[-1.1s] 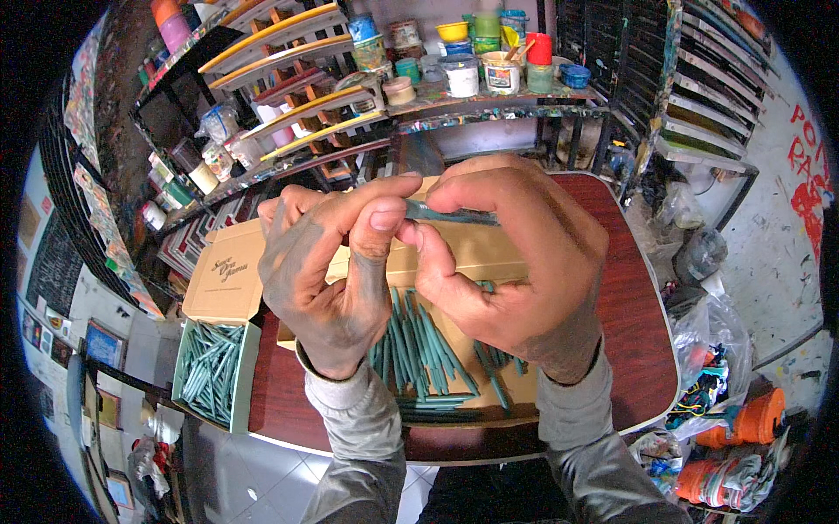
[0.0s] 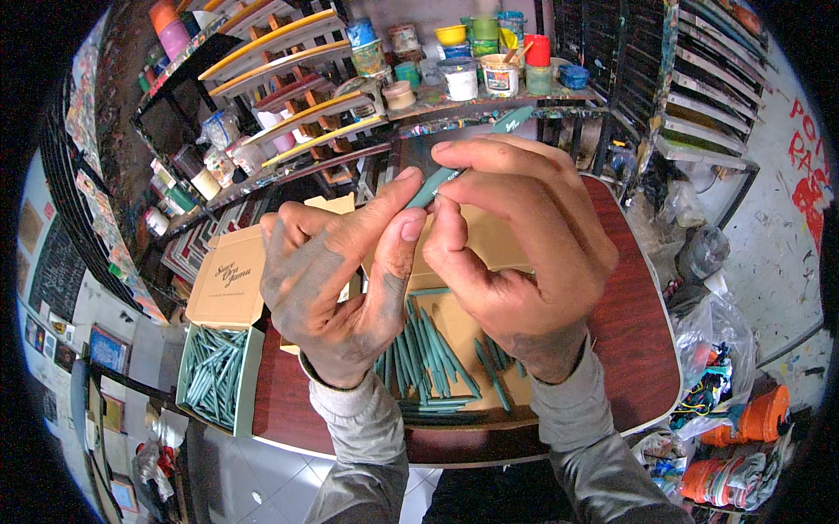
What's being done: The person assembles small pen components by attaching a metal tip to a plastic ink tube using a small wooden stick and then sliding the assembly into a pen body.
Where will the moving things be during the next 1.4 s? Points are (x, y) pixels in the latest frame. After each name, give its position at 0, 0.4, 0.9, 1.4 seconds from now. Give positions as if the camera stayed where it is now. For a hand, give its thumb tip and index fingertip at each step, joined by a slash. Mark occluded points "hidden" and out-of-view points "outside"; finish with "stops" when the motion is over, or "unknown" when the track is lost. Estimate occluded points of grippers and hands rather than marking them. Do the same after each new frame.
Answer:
teal pen with white lettering: (459, 160) (467, 140) (477, 150) (492, 156)
right hand: (456, 206)/(463, 187) (464, 199)/(471, 182) (473, 200)/(482, 180) (501, 174)/(518, 159)

